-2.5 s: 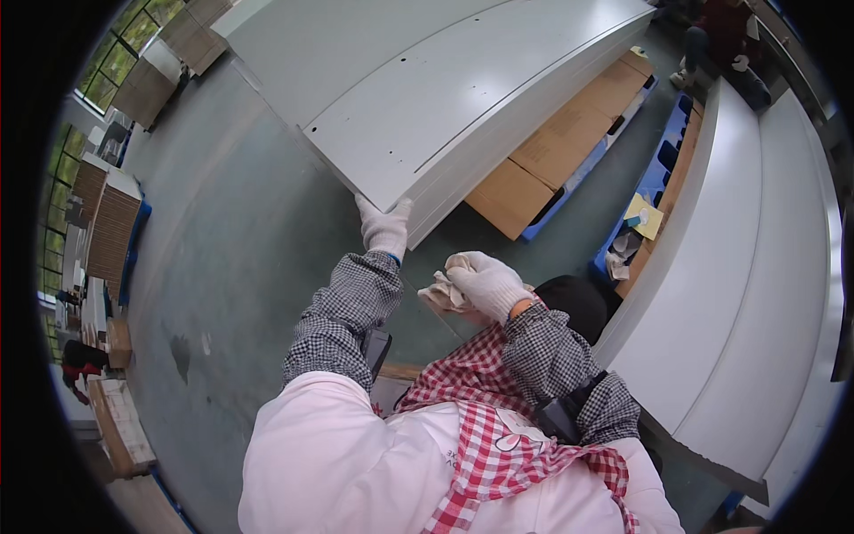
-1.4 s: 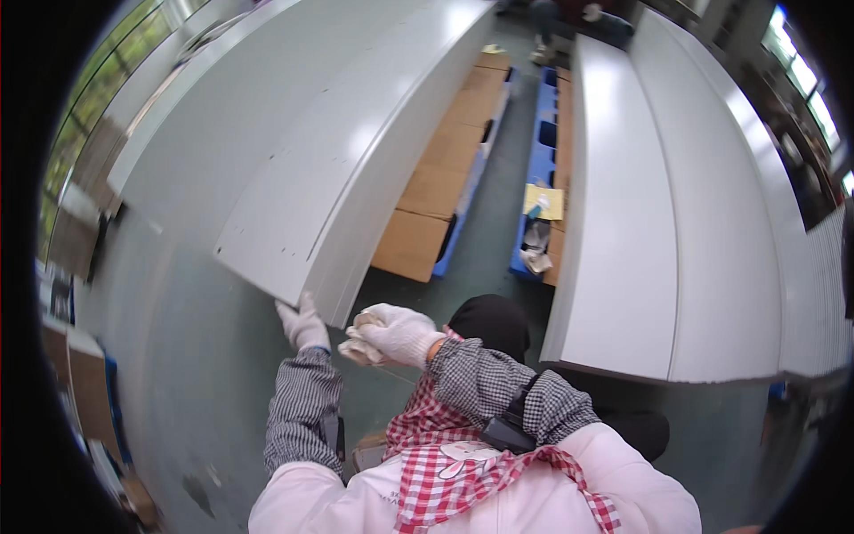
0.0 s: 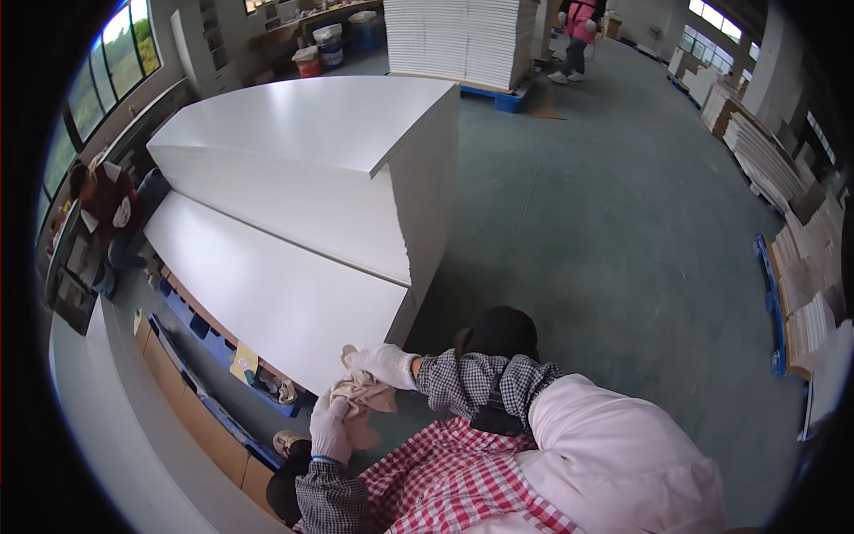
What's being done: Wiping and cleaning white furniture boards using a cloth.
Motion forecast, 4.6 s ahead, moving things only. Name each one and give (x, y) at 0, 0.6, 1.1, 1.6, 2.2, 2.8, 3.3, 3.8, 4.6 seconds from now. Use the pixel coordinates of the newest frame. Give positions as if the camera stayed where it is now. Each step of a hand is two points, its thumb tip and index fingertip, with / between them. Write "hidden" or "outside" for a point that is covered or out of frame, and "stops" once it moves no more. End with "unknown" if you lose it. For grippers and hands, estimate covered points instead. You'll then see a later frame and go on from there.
beige cloth: (363, 395) (346, 358) (318, 360) (289, 246) (249, 361) (309, 391) (382, 289) (349, 358) (362, 313)
long white furniture board: (267, 287) (267, 287) (267, 287) (267, 287) (267, 287) (267, 287) (267, 287) (267, 287) (259, 312)
left hand: (341, 396)/(345, 379) (352, 364)/(371, 368) (319, 373)/(330, 376) (295, 382)/(312, 383) (298, 387)/(312, 386) (267, 376)/(268, 377) (343, 406)/(347, 417) (357, 410)/(367, 412) (316, 417)/(323, 425)
right hand: (347, 358)/(351, 362) (358, 355)/(352, 348) (340, 385)/(322, 369) (284, 263)/(292, 241) (266, 368)/(258, 361) (324, 406)/(310, 396) (379, 315)/(377, 288) (362, 381)/(349, 356) (360, 326)/(364, 313)

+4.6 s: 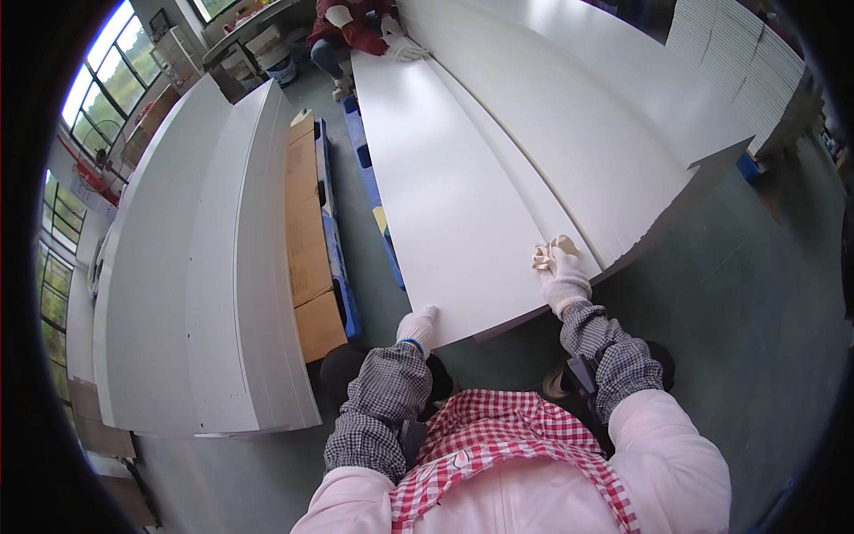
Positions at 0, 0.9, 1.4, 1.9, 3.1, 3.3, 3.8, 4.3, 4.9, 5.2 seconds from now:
beige cloth: (551, 254) (553, 254) (547, 257) (489, 297) (583, 217) (579, 217) (552, 233) (474, 273) (444, 324) (437, 340)
long white furniture board: (447, 180) (440, 173) (439, 166) (434, 164) (461, 106) (459, 109) (445, 142) (454, 169) (437, 198) (436, 204)
left hand: (431, 305)/(429, 315) (419, 299)/(431, 317) (427, 298)/(434, 320) (430, 301)/(429, 320) (536, 213)/(543, 232) (496, 239)/(508, 257) (469, 228)/(490, 234) (437, 247)/(442, 249) (398, 281)/(400, 281) (391, 282)/(396, 281)
right hand: (541, 264)/(552, 255) (542, 270)/(557, 252) (537, 277)/(550, 254) (488, 340)/(490, 300) (564, 253)/(580, 217) (559, 248)/(572, 213) (534, 259)/(541, 225) (467, 303)/(471, 269) (453, 349)/(446, 329) (448, 367)/(446, 351)

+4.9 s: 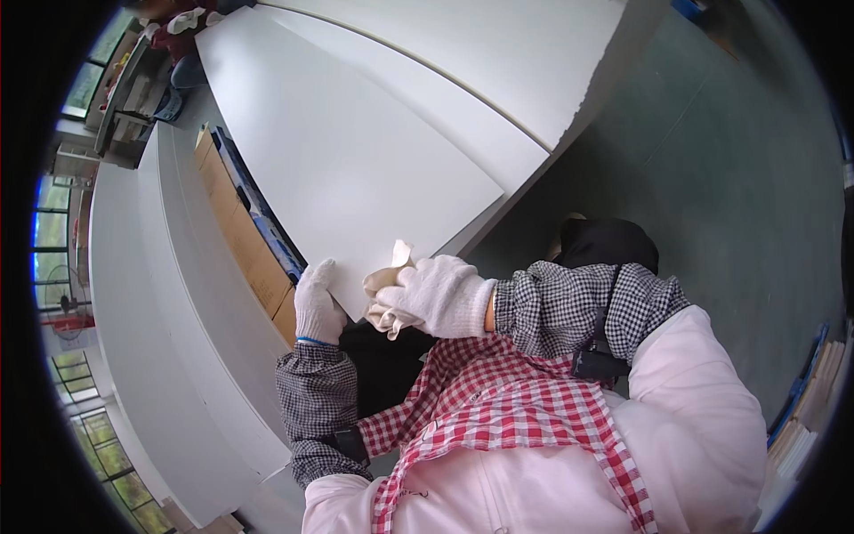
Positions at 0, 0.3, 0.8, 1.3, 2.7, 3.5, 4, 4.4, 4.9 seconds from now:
beige cloth: (387, 291) (388, 311) (375, 302) (372, 256) (396, 306) (433, 315) (469, 260) (459, 299) (443, 253)
long white furniture board: (334, 154) (338, 158) (325, 148) (325, 146) (330, 150) (341, 162) (323, 152) (328, 170) (321, 161)
left hand: (328, 263)/(330, 262) (323, 267)/(329, 262) (311, 278)/(318, 275) (314, 281)/(323, 281) (347, 279)/(352, 284) (346, 280)/(351, 288) (321, 266)/(337, 276) (325, 268)/(343, 278) (315, 270)/(334, 279)
right hand: (407, 314)/(391, 295) (410, 334)/(402, 318) (405, 338)/(394, 320) (401, 295)/(391, 274) (424, 334)/(419, 324) (466, 335)/(453, 327) (455, 263)/(454, 264) (464, 307)/(464, 303) (441, 212)/(424, 229)

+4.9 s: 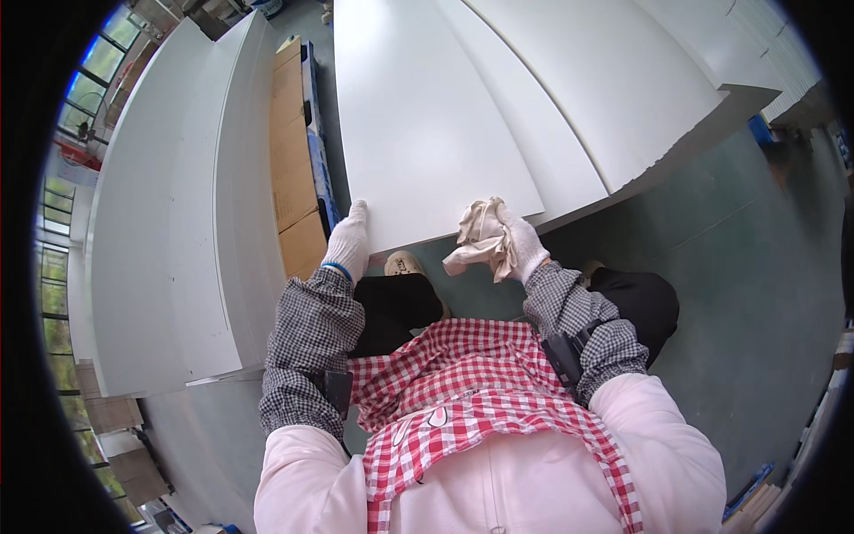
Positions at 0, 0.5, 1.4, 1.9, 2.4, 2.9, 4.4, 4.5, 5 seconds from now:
beige cloth: (482, 239) (476, 218) (476, 215) (484, 171) (432, 83) (362, 145) hidden (585, 184) (571, 210)
long white furniture board: (414, 107) (406, 89) (414, 82) (410, 93) (406, 99) (421, 103) (483, 24) (487, 29) (471, 63)
left hand: (357, 199)/(366, 219) (342, 174)/(348, 200) (352, 178)/(356, 203) (370, 202)/(377, 224) (398, 229)/(400, 247) (402, 242)/(400, 255) (541, 100)/(527, 130) (519, 116)/(514, 145) (455, 190)/(441, 204)
right hand: (498, 202)/(474, 210) (509, 180)/(482, 186) (509, 185)/(482, 200) (483, 181)/(483, 181) (419, 106)/(420, 92) (367, 184)/(357, 160) (559, 144)/(572, 156) (576, 137)/(586, 154) (577, 154)/(574, 171)

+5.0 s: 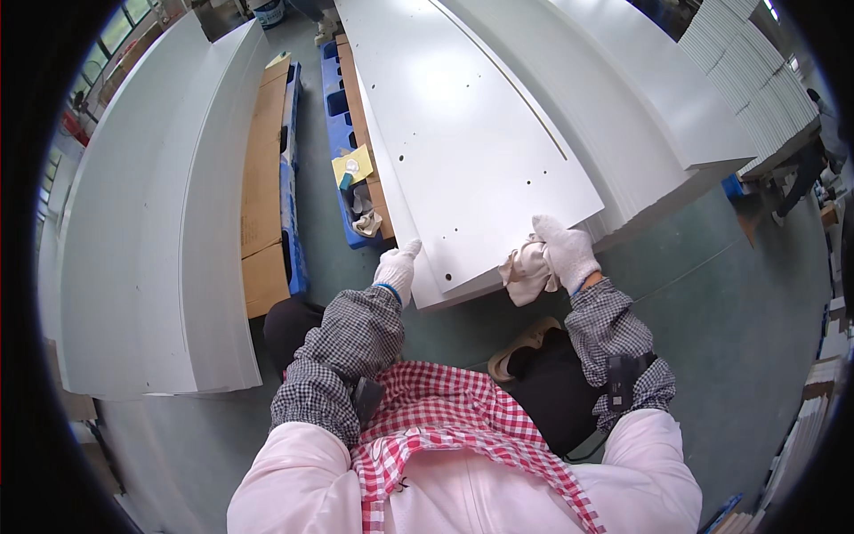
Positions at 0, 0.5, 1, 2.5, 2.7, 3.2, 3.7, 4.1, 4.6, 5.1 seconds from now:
beige cloth: (526, 272) (503, 304) (548, 229) (464, 90) (460, 74) (397, 88) (376, 210) (481, 180) (546, 225) (470, 257)
long white furniture board: (447, 113) (432, 141) (431, 157) (431, 143) stops
left hand: (416, 241)/(401, 252) (410, 258)/(404, 267) (406, 261)/(402, 269) (338, 253)/(339, 255) (289, 222)/(303, 226) (291, 220)/(310, 225) (324, 211)/(343, 216) (344, 203)/(358, 207) (358, 213)/(366, 215) (364, 222)/(366, 230)
right hand: (537, 218)/(533, 234) (520, 252)/(507, 261) (567, 200)/(558, 204) (451, 92)/(468, 85) (442, 79)/(454, 72) (395, 93)/(401, 89) (390, 242)/(380, 226) (461, 202)/(479, 174) (527, 240)/(541, 221) (468, 289)/(467, 271)

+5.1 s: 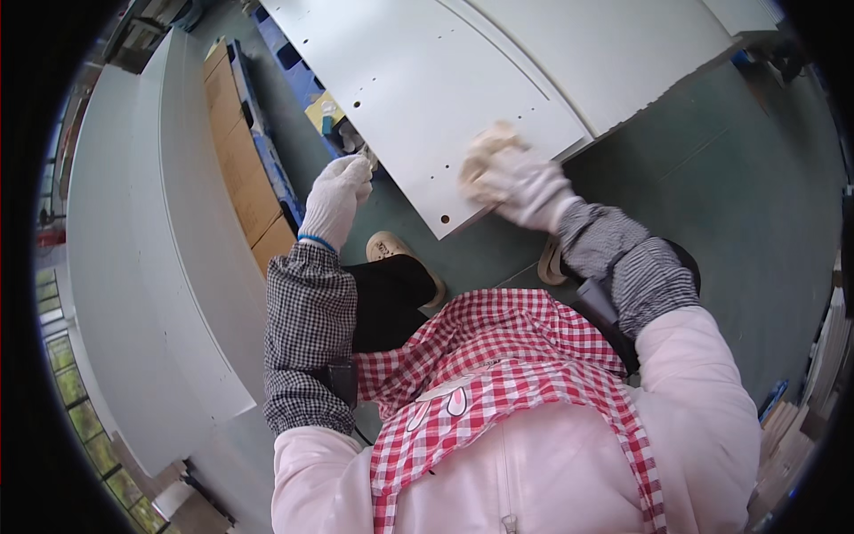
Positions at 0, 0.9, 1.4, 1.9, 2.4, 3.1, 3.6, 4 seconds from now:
beige cloth: (486, 160) (561, 121) (556, 113) (556, 118) (415, 174) (295, 345) (301, 364) (302, 366)
long white furniture board: (400, 60) (380, 46) (366, 36) (338, 44) (241, 85) (209, 209) (214, 230) (214, 233)
left hand: (357, 161)/(363, 169) (404, 181)/(399, 181) (436, 189)/(435, 186) (387, 215)/(390, 199) (216, 312)/(226, 297) (216, 370)/(225, 374) (230, 394)/(225, 401) (235, 396)/(222, 398)
right hand: (494, 196)/(487, 176) (562, 128)/(557, 118) (556, 113)/(548, 109) (550, 105)/(541, 109) (408, 167)/(365, 138) (291, 345)/(278, 318) (297, 370)/(284, 329) (296, 373)/(284, 325)

